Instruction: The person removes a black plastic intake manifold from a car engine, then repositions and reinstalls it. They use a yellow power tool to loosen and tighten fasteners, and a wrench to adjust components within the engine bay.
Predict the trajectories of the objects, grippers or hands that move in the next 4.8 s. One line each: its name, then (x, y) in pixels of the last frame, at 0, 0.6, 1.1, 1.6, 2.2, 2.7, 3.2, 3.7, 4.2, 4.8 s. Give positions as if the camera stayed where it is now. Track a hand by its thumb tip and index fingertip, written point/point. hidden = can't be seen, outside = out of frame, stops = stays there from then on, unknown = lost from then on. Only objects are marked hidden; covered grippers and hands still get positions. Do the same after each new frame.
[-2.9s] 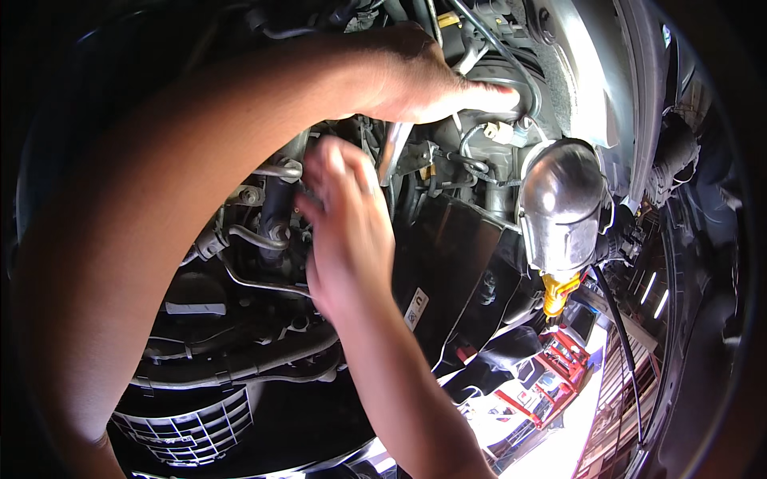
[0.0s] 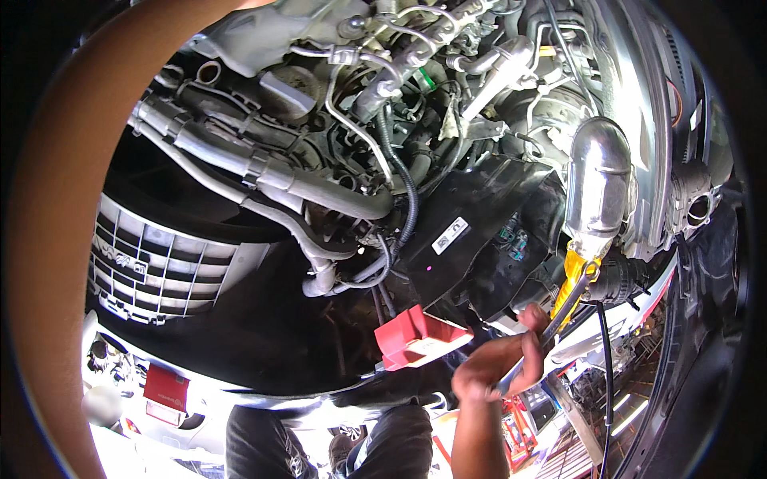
metal wrench: (545, 335) (407, 91) hidden hidden hidden hidden hidden hidden hidden hidden
right hand: (478, 395)/(535, 327) (456, 72)/(437, 63) (476, 27)/(469, 29) (494, 41)/(481, 23) (518, 47)/(492, 28) (498, 27)/(466, 15) (487, 23)/(469, 21) (487, 20)/(470, 23) (477, 27)/(467, 27) (491, 19)/(467, 7)

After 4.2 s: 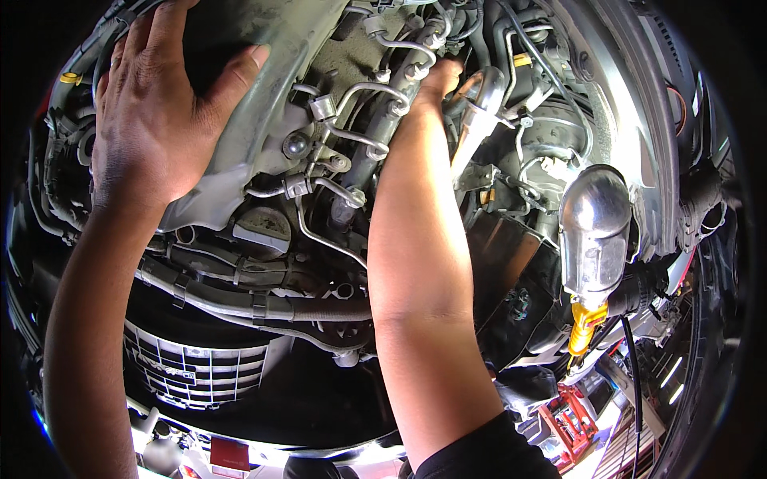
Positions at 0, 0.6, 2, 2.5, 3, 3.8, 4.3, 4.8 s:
right hand: (442, 48)/(432, 50) (452, 41)/(424, 33) (410, 41)/(405, 43) (411, 38)/(406, 42) (410, 36)/(404, 39) (420, 51)/(403, 46) (428, 44)/(412, 40) (435, 46)/(425, 47)

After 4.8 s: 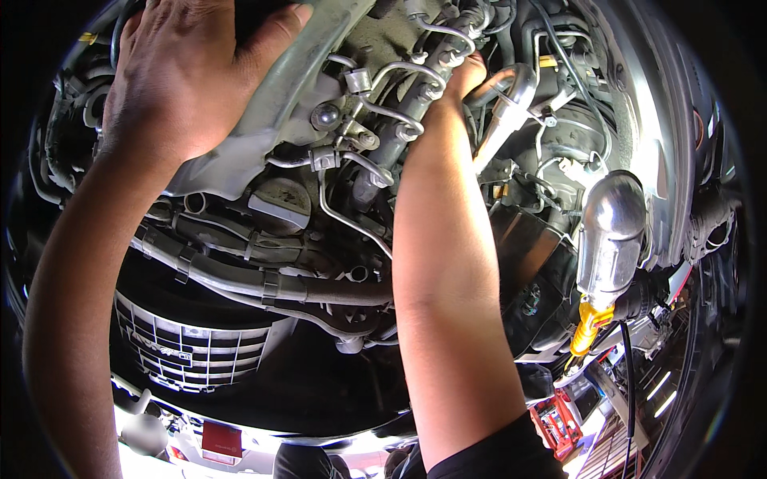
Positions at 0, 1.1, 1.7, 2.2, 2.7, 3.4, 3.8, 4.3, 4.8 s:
left hand: (271, 16)/outside (279, 14)/outside (328, 28)/outside unknown
right hand: (459, 38)/(449, 38) (471, 49)/(456, 45) (481, 52)/(474, 51) (500, 44)/(487, 26) (501, 41)/(463, 22) (510, 56)/(510, 58) (505, 42)/(468, 28) (465, 35)/(457, 37) (460, 33)/(457, 36)

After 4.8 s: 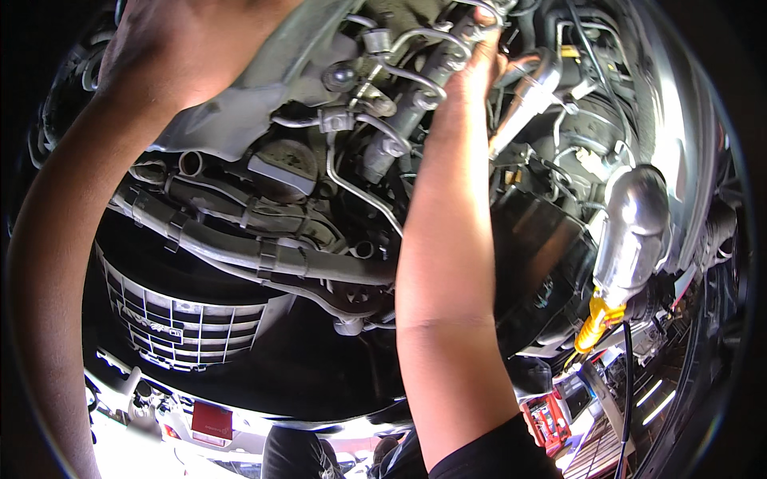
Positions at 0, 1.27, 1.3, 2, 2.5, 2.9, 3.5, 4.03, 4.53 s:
right hand: (483, 12)/(478, 17) (489, 19)/(488, 22) (487, 18)/(486, 22) (482, 22)/(497, 37) (483, 19)/(482, 25) (473, 15)/(464, 18) (505, 9)/(469, 8) (480, 16)/(489, 27) (478, 15)/(467, 12)

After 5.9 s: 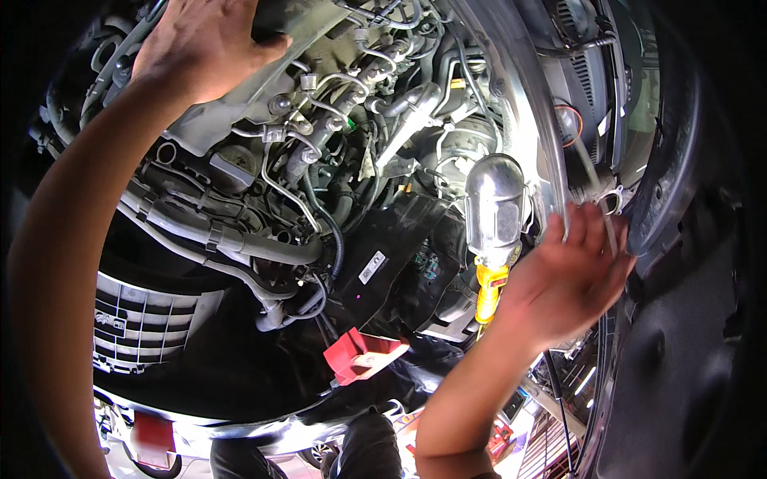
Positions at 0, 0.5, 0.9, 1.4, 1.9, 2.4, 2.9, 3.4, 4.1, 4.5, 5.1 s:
left hand: (281, 42)/outside (276, 44)/outside (278, 42)/outside (273, 39)/outside (275, 40)/outside (279, 44)/outside (258, 8)/outside (250, 1)/outside (277, 13)/outside (150, 357)/(104, 323) (234, 470)/(209, 470)
right hand: (625, 257)/(606, 207) (501, 181)/(499, 161) (405, 124)/(419, 113) (405, 143)/(419, 128) (410, 164)/(424, 144) (399, 172)/(419, 147) (409, 341)/(444, 311) (408, 353)/(429, 316) (402, 335)/(437, 302) (401, 338)/(432, 302) (407, 336)/(432, 304)

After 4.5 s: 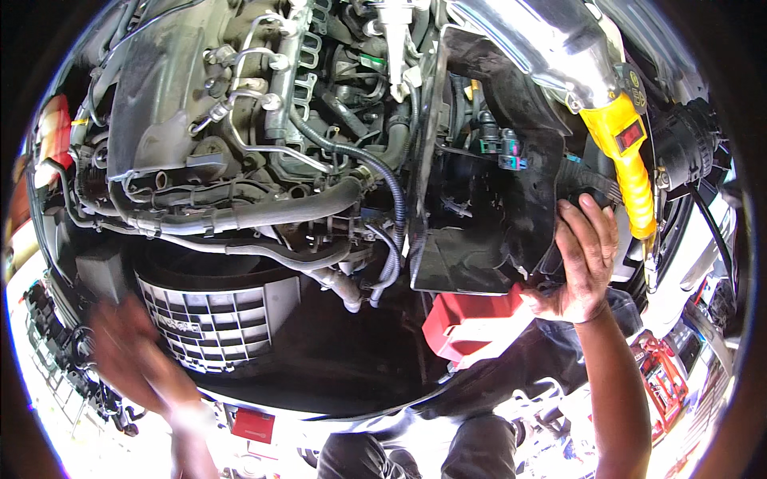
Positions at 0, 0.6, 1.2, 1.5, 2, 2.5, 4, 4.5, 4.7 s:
black plastic intake manifold: (60, 347) (60, 347) (60, 347) (60, 347) (60, 347) (60, 347) (100, 360) stops
left hand: (162, 341)/(132, 319) (349, 464)/(330, 463) (326, 466)/(338, 462) (354, 471)/(338, 443) (284, 471)/(255, 462) (282, 463)/(241, 453) (116, 393)/(105, 387) (112, 393)/(104, 389) (114, 398)/(107, 394)
right hand: (524, 291)/(558, 222) (534, 286)/(559, 225) (532, 275)/(560, 224) (535, 272)/(559, 226) (572, 234)/(582, 191) (556, 244)/(571, 193) unknown

